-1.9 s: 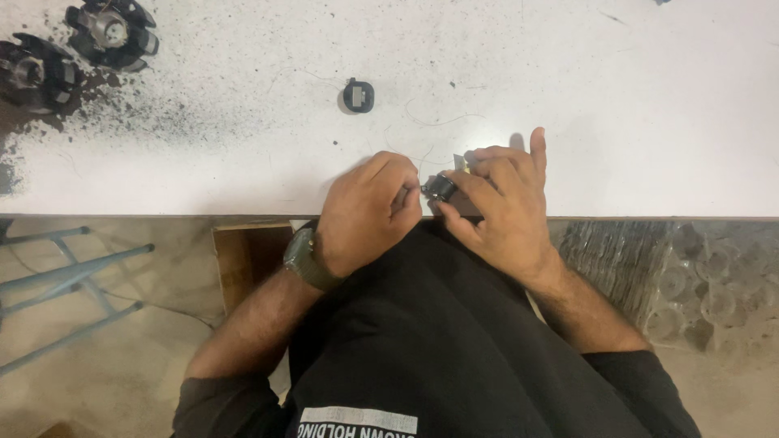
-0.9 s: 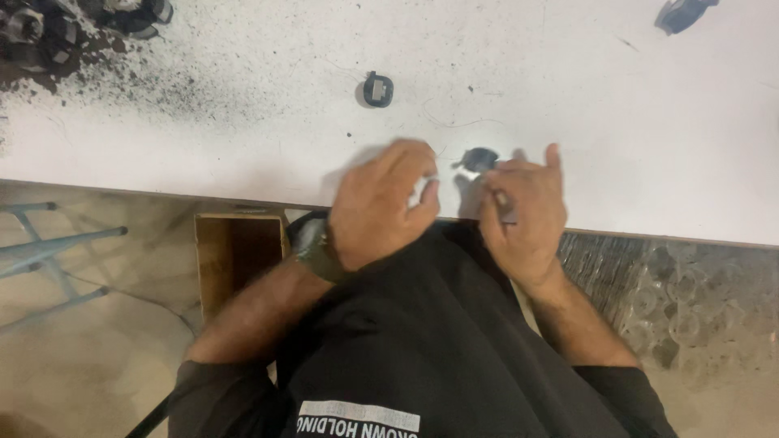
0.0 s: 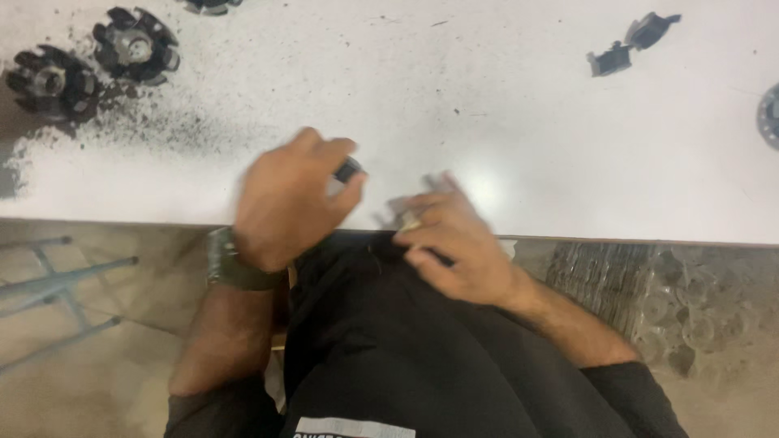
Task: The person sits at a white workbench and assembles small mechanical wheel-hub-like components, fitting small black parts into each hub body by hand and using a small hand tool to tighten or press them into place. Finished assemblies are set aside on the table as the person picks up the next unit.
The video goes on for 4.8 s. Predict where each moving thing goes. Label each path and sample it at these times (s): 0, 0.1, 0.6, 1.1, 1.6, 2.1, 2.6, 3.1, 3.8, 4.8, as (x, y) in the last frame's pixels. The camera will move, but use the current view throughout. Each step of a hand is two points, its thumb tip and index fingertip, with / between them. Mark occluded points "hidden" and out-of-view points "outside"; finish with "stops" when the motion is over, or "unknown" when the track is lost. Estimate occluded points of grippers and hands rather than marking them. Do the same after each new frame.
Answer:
small blade with taped handle: (408, 220) (457, 177) (467, 183) (463, 235) (459, 233) (457, 233) (444, 226) (438, 215) (456, 178) (453, 238)
small black bobbin: (347, 169) (389, 195) (446, 203) (443, 200) (443, 197) (441, 200) (438, 195) (433, 199) (436, 199) (441, 205)
left hand: (362, 176)/(355, 149) (404, 200)/(391, 167) (428, 218)/(437, 196) (432, 219)/(431, 204) (429, 214)/(429, 205) (433, 216)/(432, 208) (422, 211)/(421, 206) (409, 219)/(408, 208) (410, 208)/(408, 202) (425, 216)/(413, 213)
right hand: (408, 254)/(400, 238) (434, 234)/(437, 197) (439, 220)/(456, 197) (455, 231)/(462, 225) (450, 228)/(457, 221) (447, 229)/(452, 221) (445, 230)/(449, 230) (446, 227)/(440, 224) (435, 217)/(445, 189) (447, 235)/(453, 228)

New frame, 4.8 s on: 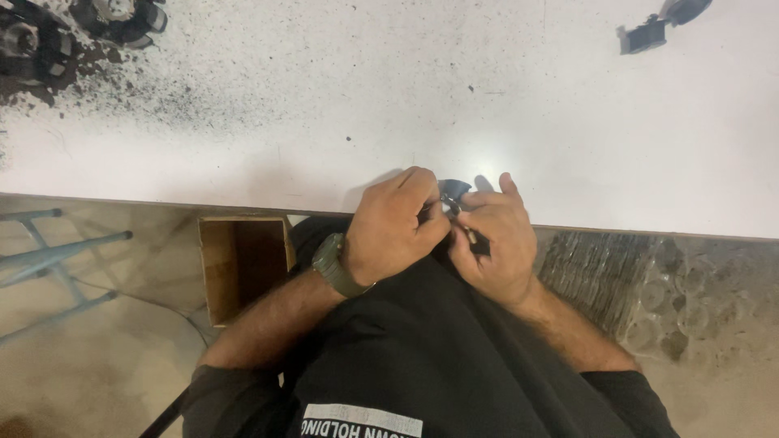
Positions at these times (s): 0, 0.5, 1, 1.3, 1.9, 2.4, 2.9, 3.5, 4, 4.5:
small blade with taped handle: (464, 227) (536, 159) (584, 151) (571, 158) (472, 179) (464, 199) (461, 192) (458, 195) (461, 196) (489, 177)
small black bobbin: (453, 192) (518, 138) (628, 28) stops
black spoked hub with metal centre: hidden hidden outside (419, 166) (422, 167) (419, 175) stops
left hand: (436, 203)/(423, 199) (406, 150)/(397, 123) outside (381, 177)/(439, 129) (429, 181)/(420, 149) (418, 180)/(415, 165) (428, 177)/(426, 165) (420, 177)/(417, 168) (418, 176)/(415, 170) (392, 161)/(376, 143)
right hand: (457, 223)/(464, 217) (524, 156)/(541, 149) (578, 159)/(602, 150) (566, 167)/(596, 152) (473, 184)/(486, 168) (450, 194)/(454, 178) (449, 187)/(455, 175) (448, 189)/(451, 178) (450, 190)/(455, 179) (479, 180)/(491, 174)

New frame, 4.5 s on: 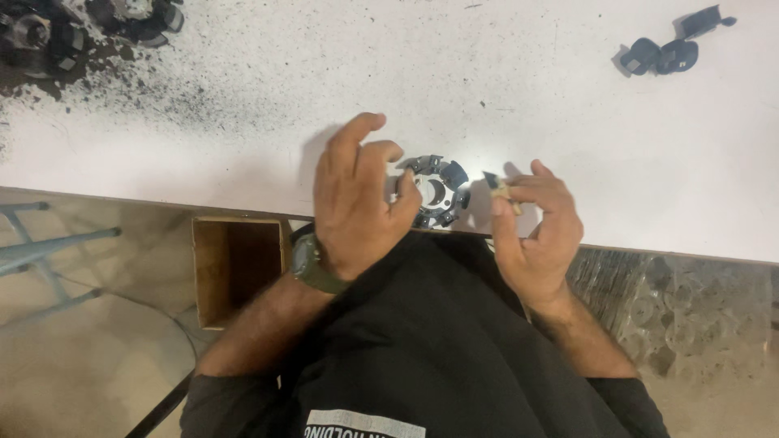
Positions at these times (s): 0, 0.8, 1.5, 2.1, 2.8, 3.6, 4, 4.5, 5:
small blade with taped handle: (502, 192) (483, 194) (468, 210) (458, 202) (605, 151) (528, 188) (515, 186) (487, 195) (484, 198)
black spoked hub with metal centre: (432, 191) (436, 195) (440, 198) (440, 199) (581, 153) (599, 149) stops
black spoked hub with metal centre: (135, 11) (135, 11) (135, 11) (135, 11) (216, 51) (439, 195) (461, 180) (457, 180) (454, 183)
left hand: (407, 172)/(393, 153) (430, 180)/(431, 168) (427, 191)/(424, 177) (421, 198)/(423, 182) (268, 107)/outside (444, 254)/(408, 136) (451, 243)/(483, 185) (456, 189)/(446, 170) (454, 195)/(453, 182)
right hand: (491, 195)/(504, 189) (469, 190)/(481, 179) (456, 205)/(463, 198) (455, 201)/(459, 196) (602, 163)/(613, 157) (524, 196)/(548, 186) (513, 193)/(532, 182) (480, 196)/(492, 183) (476, 197)/(484, 184)

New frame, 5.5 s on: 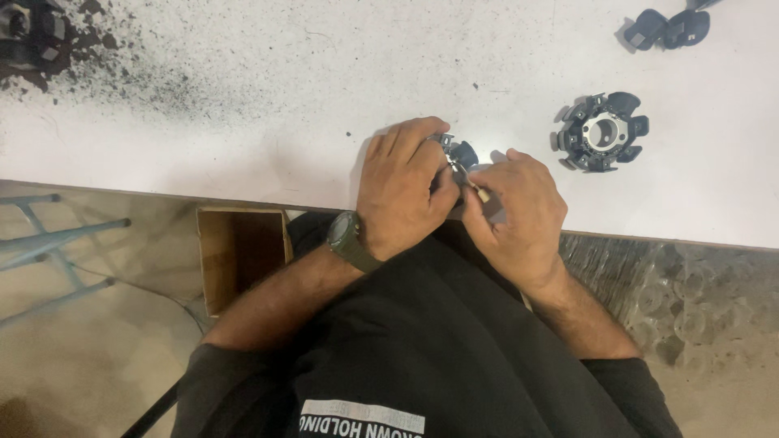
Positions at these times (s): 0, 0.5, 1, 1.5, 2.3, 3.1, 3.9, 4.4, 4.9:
small blade with taped handle: (478, 190) (492, 186) (488, 185) (487, 183) (477, 199) (472, 201) (478, 199) (489, 193) (613, 125)
black spoked hub with metal centre: (442, 170) (441, 175) (443, 179) (442, 179) (449, 187) (450, 186) (451, 185) (458, 183) (580, 129)
left hand: (443, 170)/(438, 159) (435, 165)/(428, 123) (429, 164)/(434, 146) (424, 163)/(427, 152) (429, 172)/(429, 161) stops
right hand: (468, 187)/(476, 176) (483, 186)/(492, 176) (477, 178)/(487, 170) (475, 179)/(484, 170) (464, 192)/(471, 184) (460, 193)/(464, 184) (466, 192)/(474, 184) (480, 186)/(484, 178) (611, 144)/(620, 138)

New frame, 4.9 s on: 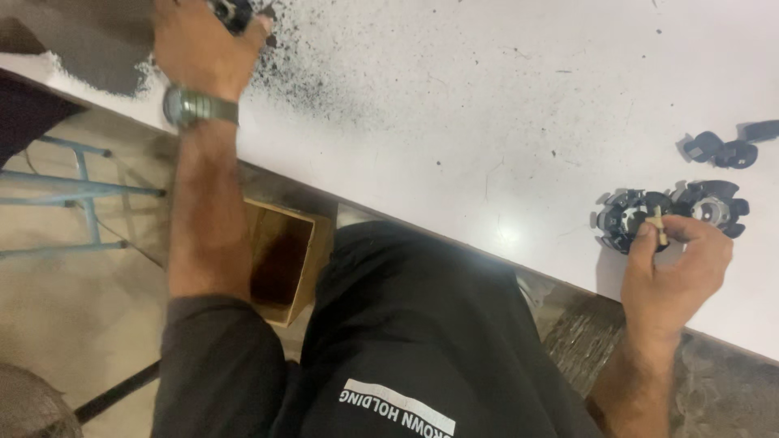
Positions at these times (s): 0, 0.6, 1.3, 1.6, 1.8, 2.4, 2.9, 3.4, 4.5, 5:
small blade with taped handle: (657, 226) (723, 244) (531, 246) (530, 244) (529, 244) (532, 247) (531, 247) (540, 247) (549, 242) (535, 237)
black spoked hub with metal centre: (633, 220) (683, 229) stops
black spoked hub with metal centre: hidden (501, 187) (517, 212) (516, 212) (516, 214) (514, 215) (518, 216) (519, 216) (521, 222) (515, 227)
right hand: (652, 243)/(663, 239) (702, 253)/(730, 254) (520, 239)/(536, 232) (520, 240)/(532, 228) (520, 238)/(531, 227) (522, 243)/(537, 232) (520, 241)/(532, 231) (527, 243)/(542, 235) (538, 238)/(551, 232) (525, 233)/(536, 224)

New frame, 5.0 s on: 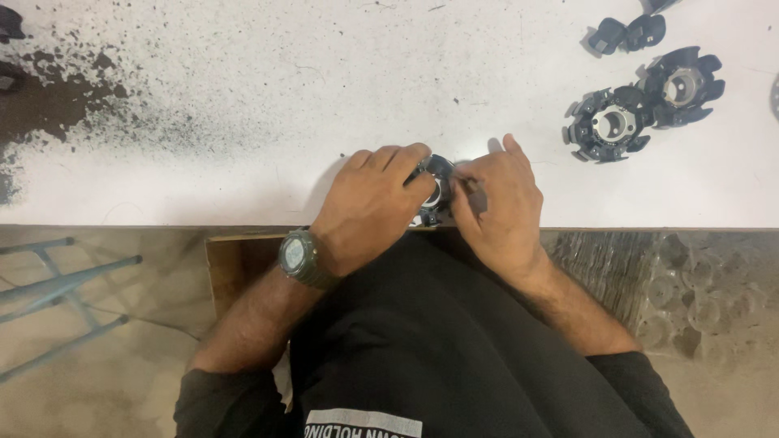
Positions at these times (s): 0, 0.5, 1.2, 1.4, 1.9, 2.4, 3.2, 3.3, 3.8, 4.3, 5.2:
small blade with taped handle: (469, 184) (462, 198) (468, 197) (605, 183) (727, 196) (711, 178) (560, 105) (497, 110) (481, 68) (538, 147) (459, 160)
black spoked hub with metal centre: (610, 124) (610, 124) (610, 124) (610, 124) (618, 153) hidden hidden hidden hidden hidden hidden
black spoked hub with metal centre: (426, 190) (434, 192) (437, 190) (444, 192) (616, 131) outside hidden hidden hidden hidden hidden
handful of small black bobbins: hidden hidden hidden hidden hidden hidden outside outside outside (444, 136) (444, 136)
small black bobbin: hidden hidden hidden hidden hidden hidden hidden hidden hidden (402, 153) (430, 183)
left hand: (418, 188)/(422, 177) (417, 186)/(416, 169) (422, 186)/(406, 155) (470, 226)/(454, 142) (622, 182)/(674, 97) outside (59, 15)/outside outside (295, 31)/outside (396, 138)/(401, 94) (427, 195)/(413, 178)
right hand: (459, 183)/(463, 172) (451, 196)/(454, 188) (468, 192)/(471, 184) (594, 187)/(621, 185) (720, 203)/(747, 208) (707, 185)/(729, 184) (563, 119)/(578, 101) (500, 124)/(506, 104) (483, 78)/(495, 57) (540, 161)/(551, 152) (435, 206)/(446, 170)

